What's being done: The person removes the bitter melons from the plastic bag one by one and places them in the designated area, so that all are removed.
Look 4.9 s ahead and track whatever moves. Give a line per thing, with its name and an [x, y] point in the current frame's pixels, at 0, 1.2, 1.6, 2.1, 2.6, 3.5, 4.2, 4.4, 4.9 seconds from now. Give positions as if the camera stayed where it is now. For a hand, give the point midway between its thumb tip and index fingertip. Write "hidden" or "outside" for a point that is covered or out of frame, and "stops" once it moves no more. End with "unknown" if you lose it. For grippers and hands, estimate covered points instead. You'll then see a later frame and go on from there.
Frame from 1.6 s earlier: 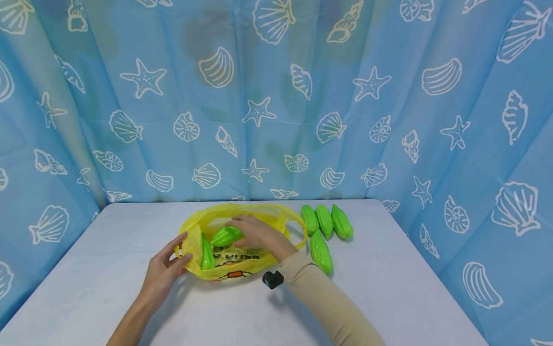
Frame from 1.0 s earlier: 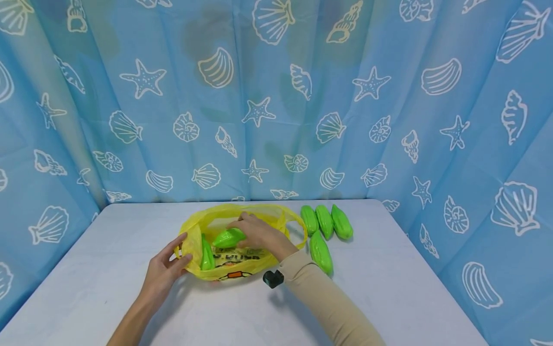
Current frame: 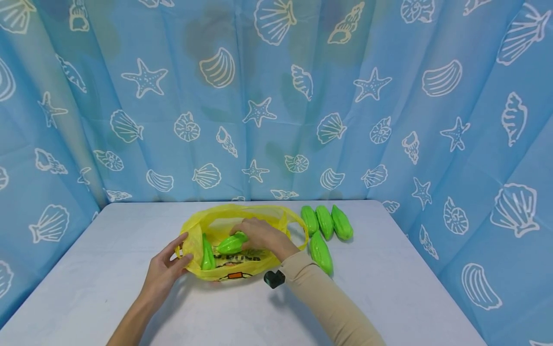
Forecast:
green bitter melon: [232, 243] [236, 241] [242, 239] [248, 239] [256, 237] [277, 239] [301, 236] [306, 235] [323, 235]
right hand: [241, 240] [246, 238] [251, 236] [256, 236] [263, 235] [282, 238] [305, 235] [311, 233] [320, 225]

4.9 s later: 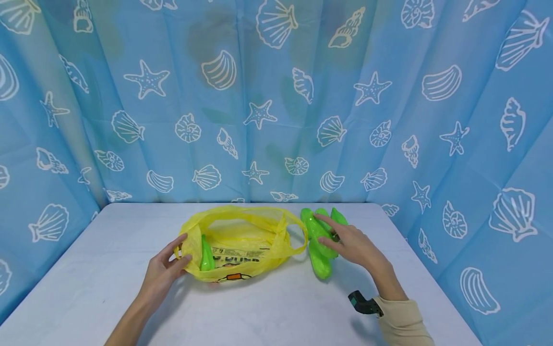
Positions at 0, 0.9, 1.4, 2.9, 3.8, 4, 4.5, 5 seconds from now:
green bitter melon: [322, 237] [338, 245] [339, 251] [337, 256] stops
right hand: [320, 227] [334, 230] [333, 235] [335, 240] [337, 239] [337, 236] [334, 233] [318, 224]

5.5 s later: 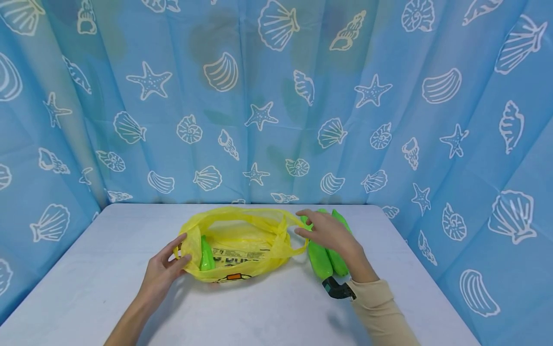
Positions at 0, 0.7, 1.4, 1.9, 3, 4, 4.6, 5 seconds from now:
right hand: [299, 221] [265, 232] [244, 242] [236, 245] [215, 248] stops

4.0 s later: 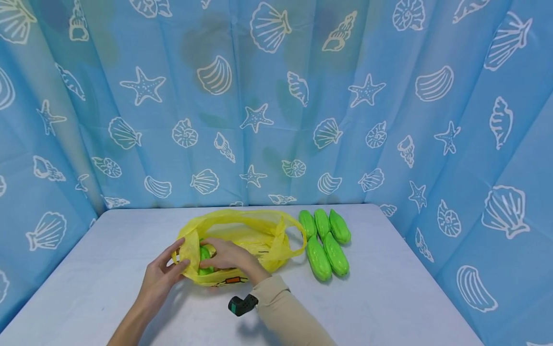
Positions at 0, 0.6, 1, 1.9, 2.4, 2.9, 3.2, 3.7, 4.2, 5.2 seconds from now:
green bitter melon: [205, 258] [204, 258] [206, 257] [221, 250] [236, 245] [251, 242] [261, 241] [277, 239] [295, 238] [327, 243]
right hand: [206, 252] [206, 252] [209, 251] [226, 243] [239, 238] [254, 234] [264, 233] [279, 232] [297, 231] [327, 233]

